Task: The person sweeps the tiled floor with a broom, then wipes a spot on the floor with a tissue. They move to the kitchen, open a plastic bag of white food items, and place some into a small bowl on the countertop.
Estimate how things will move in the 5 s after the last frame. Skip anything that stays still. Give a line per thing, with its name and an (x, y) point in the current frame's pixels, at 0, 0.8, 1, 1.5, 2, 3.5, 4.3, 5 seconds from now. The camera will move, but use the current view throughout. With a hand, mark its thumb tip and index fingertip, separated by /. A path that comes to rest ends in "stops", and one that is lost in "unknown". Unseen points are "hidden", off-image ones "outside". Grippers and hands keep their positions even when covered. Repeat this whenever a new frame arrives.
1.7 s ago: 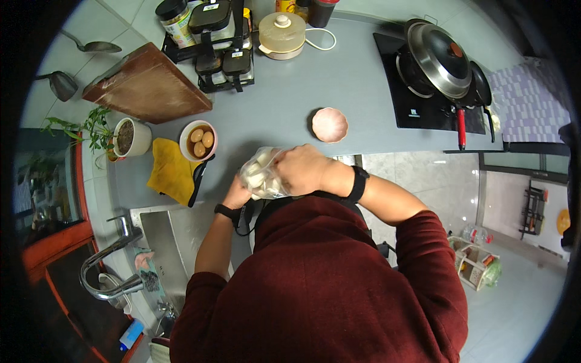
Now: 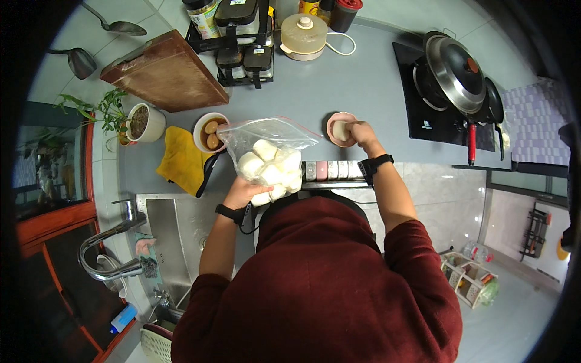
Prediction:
clear zip bag of white buns: (268, 159) (289, 164) (292, 163) (277, 168) (283, 165) (300, 180) (281, 172) (281, 171)
small white bun: hidden hidden hidden (371, 109) (352, 127) stops
small white bun: hidden hidden hidden hidden hidden (320, 177) (345, 143) (353, 116)
left hand: (271, 189)/(269, 163) (290, 186)/(287, 156) (288, 187)/(287, 156) (272, 194)/(271, 163) (278, 192)/(278, 159) (282, 197)/(292, 174) (270, 195)/(272, 162) (271, 196)/(272, 162)
right hand: (347, 127)/(348, 128) (310, 147)/(310, 144) (317, 152)/(307, 141) (372, 119)/(374, 107) (357, 135)/(369, 122) (324, 191)/(323, 168) (347, 149)/(354, 139) (350, 127)/(361, 119)

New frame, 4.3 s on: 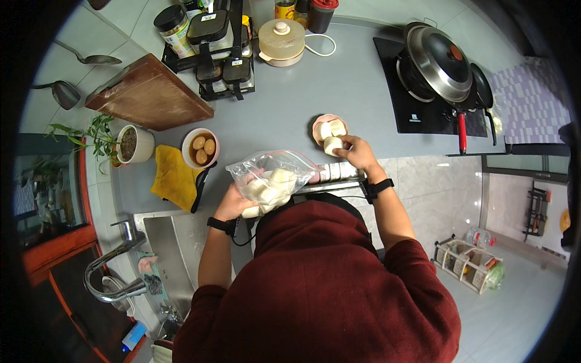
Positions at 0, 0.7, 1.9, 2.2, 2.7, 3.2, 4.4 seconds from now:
clear zip bag of white buns: (271, 181) (271, 180) (288, 158) (289, 156) (290, 155) (286, 156) (276, 149)
small white bun: (333, 145) (339, 117) hidden hidden hidden hidden hidden
left hand: (262, 205)/(261, 172) (263, 206)/(261, 172) (267, 172)/(292, 155) (259, 155)/(292, 154) (254, 155)/(293, 153) (248, 153)/(288, 152) (234, 180)/(253, 152)
right hand: (335, 151)/(341, 140) (336, 129)/(347, 120) (323, 100)/(320, 108) (321, 82)/(315, 91) (318, 79)/(315, 85) (313, 78)/(316, 88) (333, 135)/(334, 124)

